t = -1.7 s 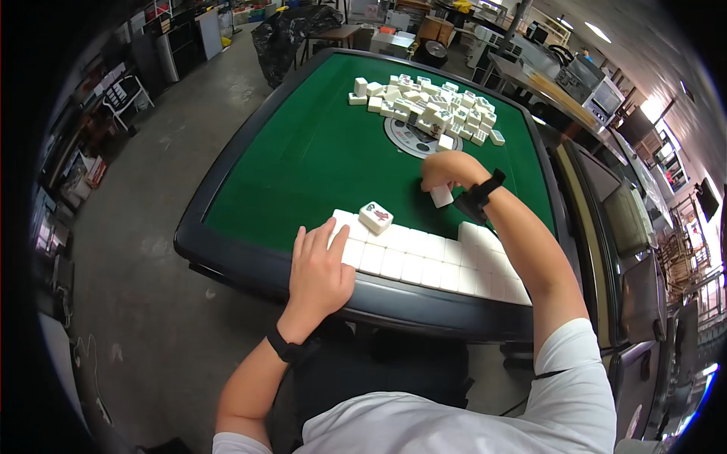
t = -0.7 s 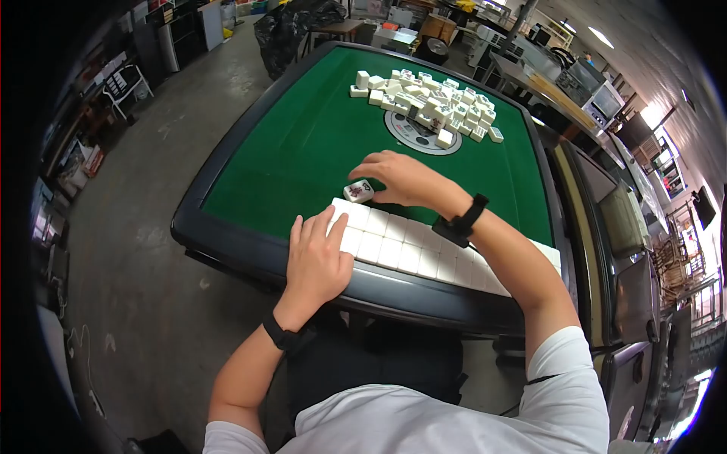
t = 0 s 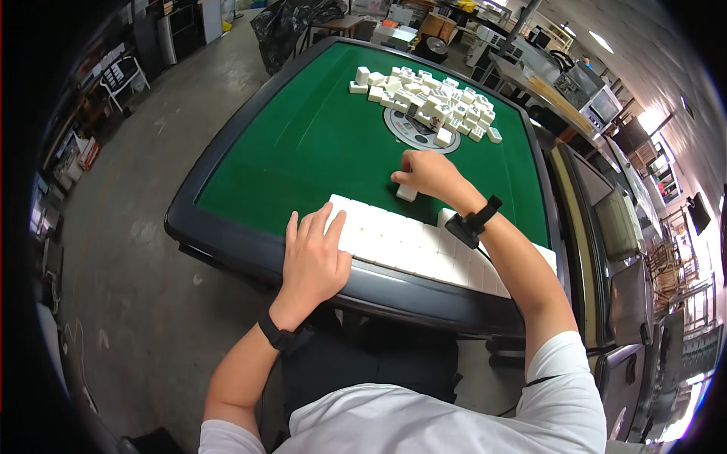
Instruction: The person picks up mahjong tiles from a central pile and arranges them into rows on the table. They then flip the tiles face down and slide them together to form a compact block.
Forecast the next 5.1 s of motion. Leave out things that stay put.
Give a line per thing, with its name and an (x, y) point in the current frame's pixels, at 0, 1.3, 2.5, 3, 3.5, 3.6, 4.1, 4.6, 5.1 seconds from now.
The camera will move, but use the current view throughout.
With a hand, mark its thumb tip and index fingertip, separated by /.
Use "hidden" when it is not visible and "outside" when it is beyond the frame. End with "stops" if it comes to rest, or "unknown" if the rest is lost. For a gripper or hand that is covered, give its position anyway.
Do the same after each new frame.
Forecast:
mahjong tile with red character: (407, 192) (427, 211) stops
white mahjong tile: (443, 137) (427, 166) (411, 206) stops
white mahjong tile: hidden hidden (426, 122) (419, 166) (398, 204) stops
white mahjong tile: hidden hidden hidden hidden hidden hidden (426, 134) (380, 195) (379, 196)
right hand: (396, 179)/(409, 175) (422, 160)/(430, 157) (427, 122)/(431, 115) (418, 152)/(420, 154) (400, 191)/(397, 191) (399, 180)/(396, 178) (427, 127)/(433, 119) (378, 198)/(384, 186) (435, 115)/(449, 103)

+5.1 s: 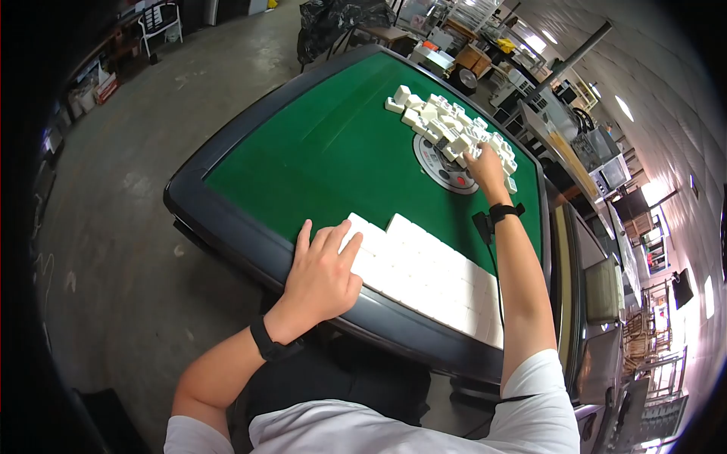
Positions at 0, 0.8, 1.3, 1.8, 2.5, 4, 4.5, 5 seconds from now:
white mahjong tile: (475, 153) (390, 201) (382, 203) (381, 216) stops
white mahjong tile: hidden hidden hidden hidden (404, 157) (366, 207) stops
right hand: (463, 154)/(479, 146) (386, 183)/(393, 185) (379, 186)/(390, 189) (401, 171)/(410, 168) (406, 149)/(413, 149) (497, 161)/(511, 157) (492, 163)/(505, 159) (461, 215)/(456, 216)

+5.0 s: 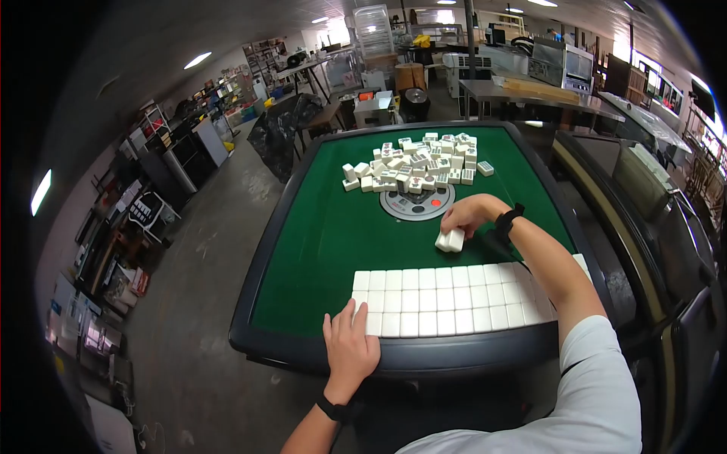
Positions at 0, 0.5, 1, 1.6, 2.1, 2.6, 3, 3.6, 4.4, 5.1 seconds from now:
white mahjong tile: (456, 239) (458, 237) hidden hidden hidden (569, 242) stops
right hand: (443, 233)/(444, 235) (433, 227)/(452, 227) (436, 258)/(441, 252) (558, 249)/(561, 239) (559, 248)/(562, 241) (512, 200)/(518, 192) (438, 179)/(452, 163) (445, 193)/(444, 173) (448, 235)/(430, 208) (432, 230)/(435, 215)

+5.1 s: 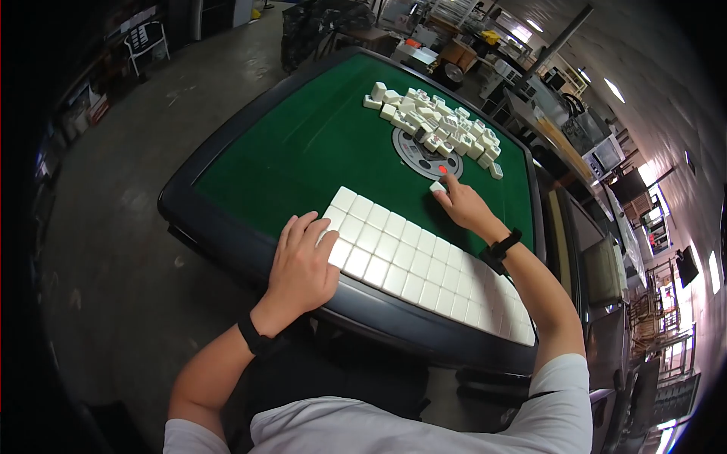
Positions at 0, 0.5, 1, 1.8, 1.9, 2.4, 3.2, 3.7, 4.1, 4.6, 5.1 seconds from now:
white mahjong tile: (437, 188) (440, 186) (449, 188) (485, 211) (485, 211) (472, 243) hidden hidden hidden (518, 274) (518, 274)
white mahjong tile: hidden hidden hidden (478, 187) (477, 188) (459, 217) (446, 224) (446, 224) (500, 255) (499, 262) (499, 262)
right hand: (436, 192)/(444, 181) (445, 182)/(452, 184) (453, 176)/(461, 181) (486, 180)/(489, 182) (477, 184)/(483, 185) (455, 224)/(459, 204) (441, 228)/(454, 229) (447, 231)/(452, 227) (499, 261)/(503, 257) (531, 251)/(529, 255) (518, 251)/(524, 260)

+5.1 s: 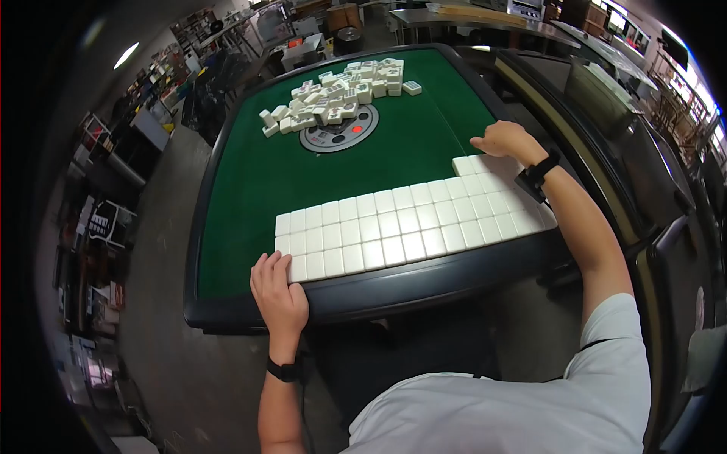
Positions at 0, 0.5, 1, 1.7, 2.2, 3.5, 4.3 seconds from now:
white mahjong tile: hidden hidden hidden (369, 108) (380, 155) (448, 168) hidden
white mahjong tile: hidden hidden hidden hidden (359, 155) (426, 170) (405, 164)
right hand: (473, 143)/(491, 145) (391, 120)/(394, 107) (360, 98)/(364, 82) (364, 98)/(372, 91) (360, 144)/(379, 145) (419, 164)/(433, 156) (389, 89)/(397, 69)

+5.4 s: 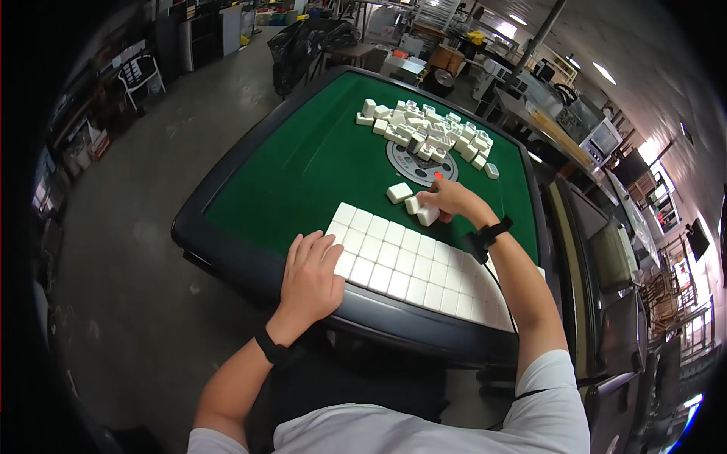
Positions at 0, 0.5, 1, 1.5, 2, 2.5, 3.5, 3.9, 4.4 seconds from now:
white mahjong tile: (399, 193) (399, 193) (399, 193) (399, 193) (399, 193) (399, 193) (399, 193) (386, 190) (391, 210)
white mahjong tile: (413, 204) (412, 201) (413, 202) (411, 199) (398, 200) (406, 188) (406, 188) (400, 197) hidden
white mahjong tile: (428, 213) (428, 219) (437, 228) (418, 213) (418, 213) (415, 208) (421, 193) hidden hidden
right hand: (418, 198)/(434, 201) (403, 185)/(419, 192) (435, 225)/(445, 214) (394, 179)/(416, 192) (391, 188)/(407, 193) (411, 190)/(422, 191) (406, 173)/(423, 181) (381, 178)/(397, 180) (380, 209)/(388, 206)

